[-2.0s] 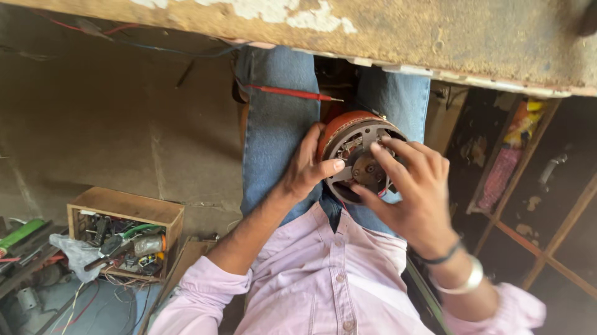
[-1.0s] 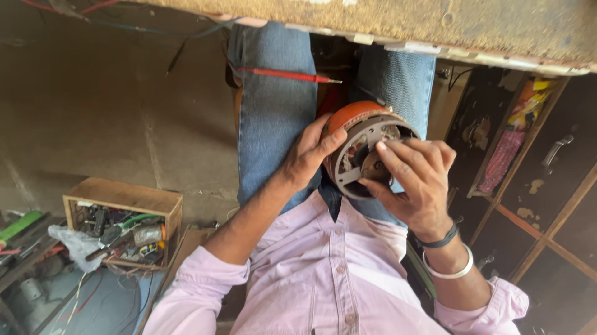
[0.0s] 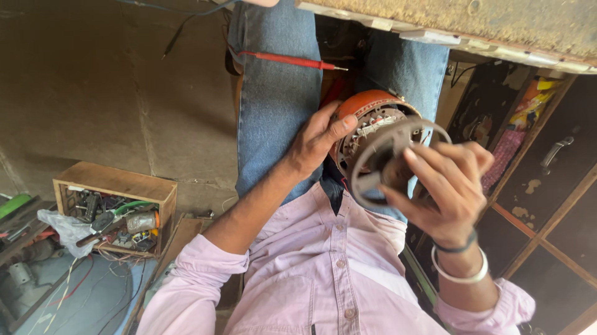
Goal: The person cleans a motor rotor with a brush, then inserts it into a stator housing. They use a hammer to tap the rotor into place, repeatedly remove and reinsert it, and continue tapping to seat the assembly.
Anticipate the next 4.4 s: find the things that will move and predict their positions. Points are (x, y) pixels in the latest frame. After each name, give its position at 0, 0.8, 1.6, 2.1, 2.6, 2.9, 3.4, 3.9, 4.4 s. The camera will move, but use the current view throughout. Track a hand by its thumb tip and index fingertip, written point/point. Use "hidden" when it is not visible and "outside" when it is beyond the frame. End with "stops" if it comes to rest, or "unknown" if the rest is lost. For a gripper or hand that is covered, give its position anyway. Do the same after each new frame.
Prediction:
orange motor stator housing with handle: (373, 136) (359, 102) (363, 103) (365, 106) (366, 104) (359, 103) (359, 102) (366, 105) (362, 109)
rotor with shaft and spoked end cover: (401, 169) (484, 171) (465, 154) (463, 152) (464, 153) (463, 154) (461, 153) (457, 156) (459, 148)
left hand: (350, 120)/(360, 116) (311, 74)/(338, 71) (314, 80)/(346, 87) (316, 83)/(347, 89) (318, 84)/(346, 85) (308, 82)/(339, 83) (308, 81)/(340, 81) (319, 82)/(346, 81) (313, 89)/(341, 88)
right hand: (382, 184)/(414, 155) (512, 183)/(483, 174) (492, 164)/(467, 156) (491, 161)/(465, 152) (494, 160)/(467, 150) (494, 162)/(466, 151) (491, 162)/(462, 145) (490, 164)/(456, 146) (480, 164)/(472, 129)

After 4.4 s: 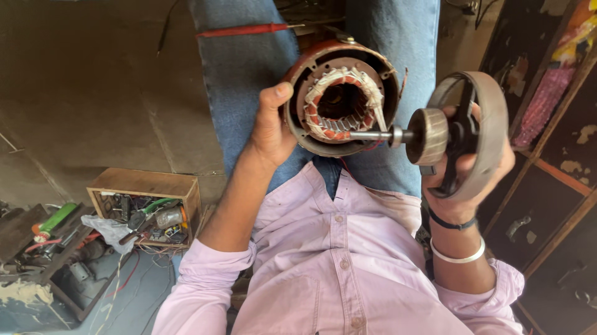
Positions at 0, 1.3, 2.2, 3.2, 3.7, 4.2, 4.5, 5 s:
orange motor stator housing with handle: (341, 99) (347, 124) (348, 132) (345, 132) (348, 133) (347, 130) (348, 126) (347, 134)
rotor with shaft and spoked end cover: (446, 136) (374, 157) (373, 172) (369, 164) (362, 159) (361, 153) (367, 146) (371, 147)
left hand: (282, 86)/(318, 77) (303, 120)/(322, 89) (310, 136)/(332, 102) (307, 138)/(327, 102) (314, 137)/(330, 106) (313, 132)/(340, 110) (314, 131)/(339, 105) (318, 147)/(342, 102)
right hand: (467, 154)/(462, 111) (361, 180)/(390, 149) (356, 193)/(386, 169) (353, 178)/(378, 153) (348, 169)/(368, 144) (343, 171)/(361, 139) (343, 166)/(370, 135) (348, 164)/(374, 132)

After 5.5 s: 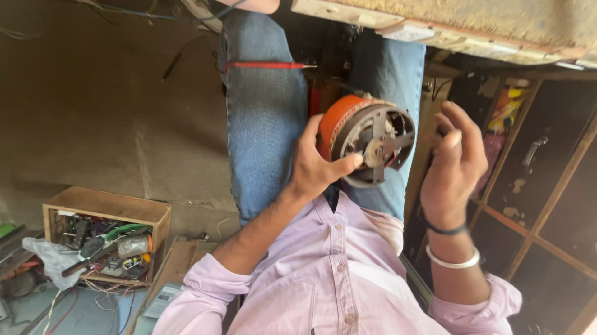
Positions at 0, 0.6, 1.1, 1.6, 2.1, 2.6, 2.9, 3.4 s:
orange motor stator housing with handle: (359, 136) (455, 67) outside outside outside outside outside (433, 10)
left hand: (362, 158)/(344, 115) (425, 124)/(465, 83) outside (423, 16)/outside outside outside outside (481, 60)/outside
right hand: (431, 144)/(425, 118) (458, 95)/outside outside outside (439, 9)/outside outside (483, 14)/(424, 9) (469, 11)/outside

